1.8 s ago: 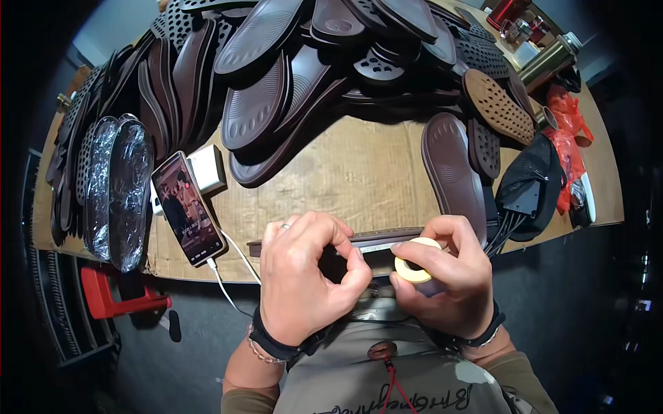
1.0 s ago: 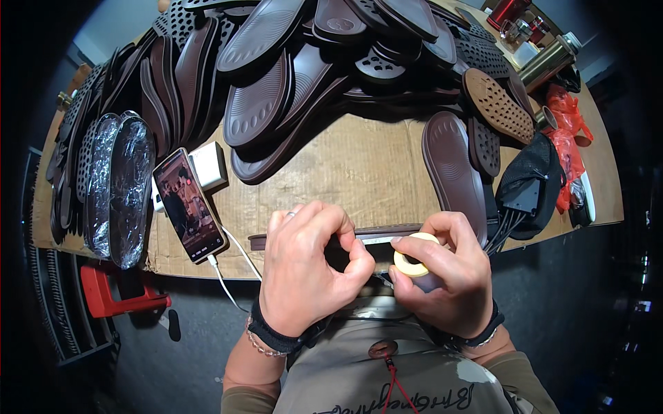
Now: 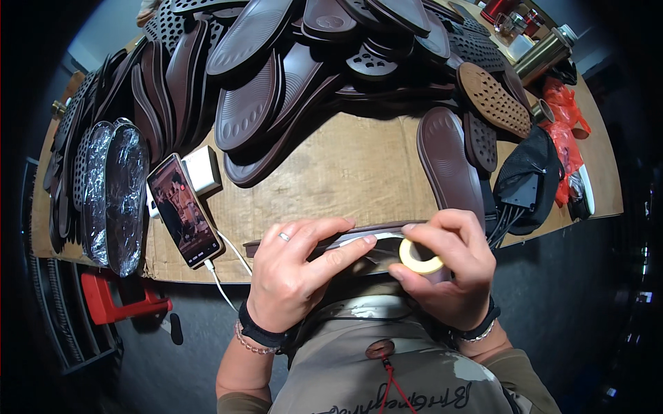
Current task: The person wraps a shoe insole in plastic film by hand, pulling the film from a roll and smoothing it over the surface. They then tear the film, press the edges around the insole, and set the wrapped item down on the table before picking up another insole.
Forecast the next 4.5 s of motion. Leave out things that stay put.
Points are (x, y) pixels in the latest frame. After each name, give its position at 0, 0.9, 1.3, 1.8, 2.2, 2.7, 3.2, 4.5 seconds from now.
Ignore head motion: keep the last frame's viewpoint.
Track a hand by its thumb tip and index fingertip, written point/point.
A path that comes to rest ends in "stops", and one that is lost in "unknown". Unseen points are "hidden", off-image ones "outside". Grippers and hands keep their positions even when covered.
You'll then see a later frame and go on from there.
dark brown perforated insole: (357, 232) (363, 240) (373, 234) (383, 230) (383, 231) (386, 215) (376, 242) (408, 227)
plastic film roll with yellow tape edge: (424, 259) (447, 254) (444, 247) (465, 244) (465, 241) (474, 213) (468, 261) (510, 225)
left hand: (334, 259)/(369, 241) (335, 269)/(374, 252) (342, 263)/(396, 240) (344, 275)/(390, 252) (343, 275)/(390, 252) (335, 267)/(375, 241) (353, 291)/(388, 165) (400, 302)/(433, 148)
right hand: (391, 270)/(405, 236) (421, 248)/(441, 233) (419, 249)/(435, 218) (430, 246)/(459, 217) (430, 240)/(459, 213) (428, 210)/(455, 174) (405, 263)/(456, 209) (450, 232)/(508, 168)

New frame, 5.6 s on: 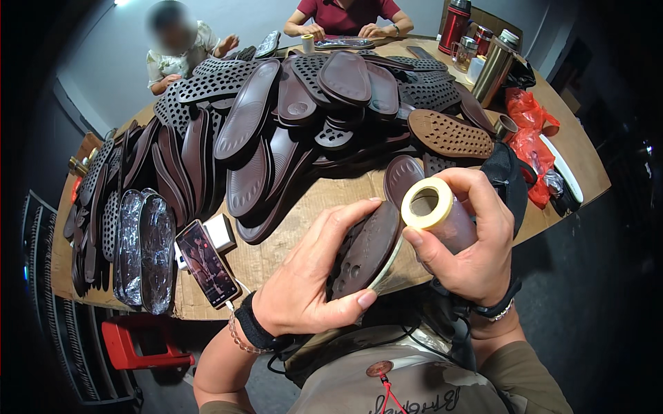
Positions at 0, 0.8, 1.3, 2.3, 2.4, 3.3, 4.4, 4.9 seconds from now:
dark brown perforated insole: (363, 254) (355, 277) (354, 282) (342, 278) (342, 281) (343, 264) (351, 244) (354, 243)
plastic film roll with yellow tape edge: (439, 213) (445, 231) (427, 224) (404, 280) (404, 279) (397, 269) (394, 269) (390, 263)
left hand: (374, 302)/(370, 200) (373, 315)/(365, 224) (372, 324)/(368, 234) (366, 329)/(342, 257) (366, 329)/(345, 262) (370, 336)/(354, 281) (369, 319)/(359, 253) (361, 318)/(360, 252)
right hand: (408, 232)/(435, 183) (397, 268)/(438, 194) (390, 255)/(419, 194) (382, 324)/(387, 251) (379, 321)/(390, 246) (372, 291)/(393, 246) (372, 288)/(384, 249) (372, 277)/(385, 244)

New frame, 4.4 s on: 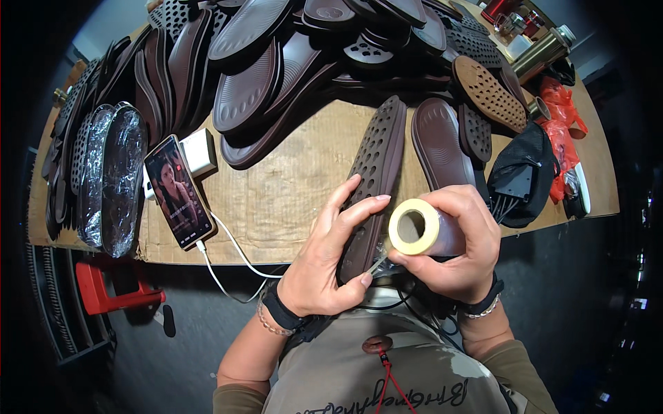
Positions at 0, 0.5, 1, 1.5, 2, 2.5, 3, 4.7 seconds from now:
dark brown perforated insole: (372, 186) (374, 185) (375, 179) (377, 177) (376, 172) (374, 172) (373, 171) (372, 178)
plastic film roll with yellow tape edge: (426, 230) (418, 220) (407, 218) (423, 191) (414, 191) (408, 189) (420, 169) (421, 141)
left hand: (380, 287)/(378, 199) (366, 281)/(381, 198) (366, 256)/(373, 198) (365, 251)/(374, 192) (362, 248)/(368, 179) (370, 219)/(355, 165) (372, 218)/(358, 162) (385, 194)/(353, 164)
right hand: (391, 248)/(421, 201) (389, 233)/(419, 195) (379, 248)/(399, 187) (391, 213)/(418, 170) (383, 207)/(415, 168) (383, 210)/(405, 160) (396, 183)/(419, 146) (397, 161)/(417, 121)

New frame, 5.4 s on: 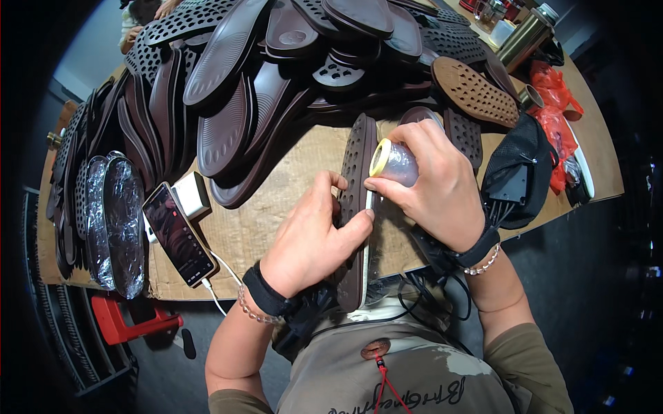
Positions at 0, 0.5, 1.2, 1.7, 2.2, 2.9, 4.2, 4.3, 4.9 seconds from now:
plastic film roll with yellow tape edge: (394, 162) (397, 160) (398, 137) (393, 137) (389, 134) (392, 148) (393, 122) (393, 122) (408, 133)
left hand: (368, 216)/(338, 193) (368, 193)/(337, 196) (368, 196)/(339, 195) (364, 187)/(335, 190) (364, 163)/(334, 109) (362, 185)/(356, 110) (369, 183)/(360, 116) (370, 181)/(360, 116) (366, 175)/(357, 116)
right hand: (378, 182)/(394, 140) (379, 176)/(386, 140) (376, 157)/(392, 115) (373, 156)/(388, 115) (371, 149)/(386, 110) (377, 169)/(378, 131) (373, 138)/(393, 105) (373, 138)/(392, 106) (387, 154)/(393, 111)

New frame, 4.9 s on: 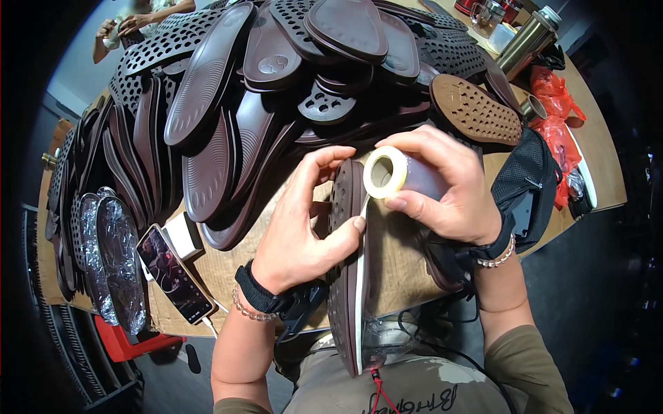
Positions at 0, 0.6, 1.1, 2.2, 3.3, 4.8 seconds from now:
dark brown perforated insole: (347, 264) (354, 269) (354, 278) (374, 362) (369, 383) (370, 373)
plastic film roll with yellow tape edge: (402, 176) (411, 160) (407, 165) (457, 304) (491, 356) (451, 363)
left hand: (358, 221)/(346, 152) (369, 242)/(360, 160) (370, 244)/(360, 165) (395, 362)/(373, 303) (397, 377)/(402, 363) (390, 392)/(374, 372)
right hand: (380, 202)/(385, 149) (382, 181)/(403, 128) (379, 184)/(398, 138) (409, 330)/(449, 272) (418, 377)/(500, 332) (388, 388)/(454, 328)

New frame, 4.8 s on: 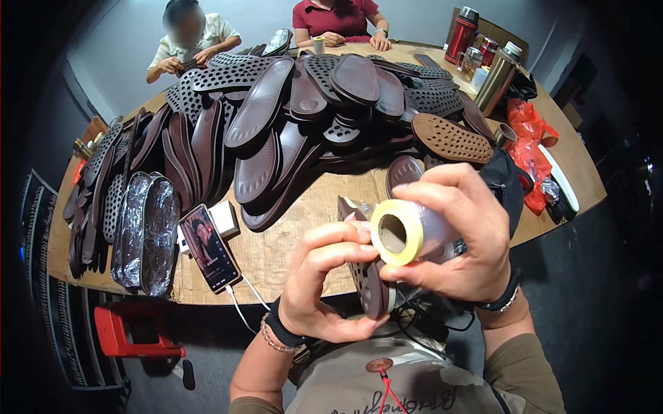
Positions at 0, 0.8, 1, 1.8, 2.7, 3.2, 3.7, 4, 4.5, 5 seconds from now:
dark brown perforated insole: (366, 271) (361, 240) (362, 237) (360, 237) (354, 237) (352, 236) (349, 231) (350, 231) (349, 231) (344, 230)
plastic film roll with yellow tape edge: (412, 232) (403, 274) (405, 275) (410, 247) (393, 260) (393, 257) (386, 248) (385, 250) (379, 255) (372, 257)
left hand: (383, 313)/(367, 249) (384, 300)/(369, 231) (382, 302)/(375, 240) (379, 306)/(371, 240) (371, 296)/(363, 258) (363, 296)/(358, 262) (362, 293)/(349, 250) (361, 293)/(346, 248) (358, 283)/(342, 236) (345, 281)/(339, 227)
right hand: (378, 275)/(400, 190) (383, 303)/(389, 238) (391, 306)/(393, 245) (388, 269)/(407, 223) (377, 280)/(386, 230) (374, 279)/(386, 240) (369, 263)/(383, 230) (369, 264)/(383, 233) (363, 274)/(374, 235) (358, 272)/(367, 222)

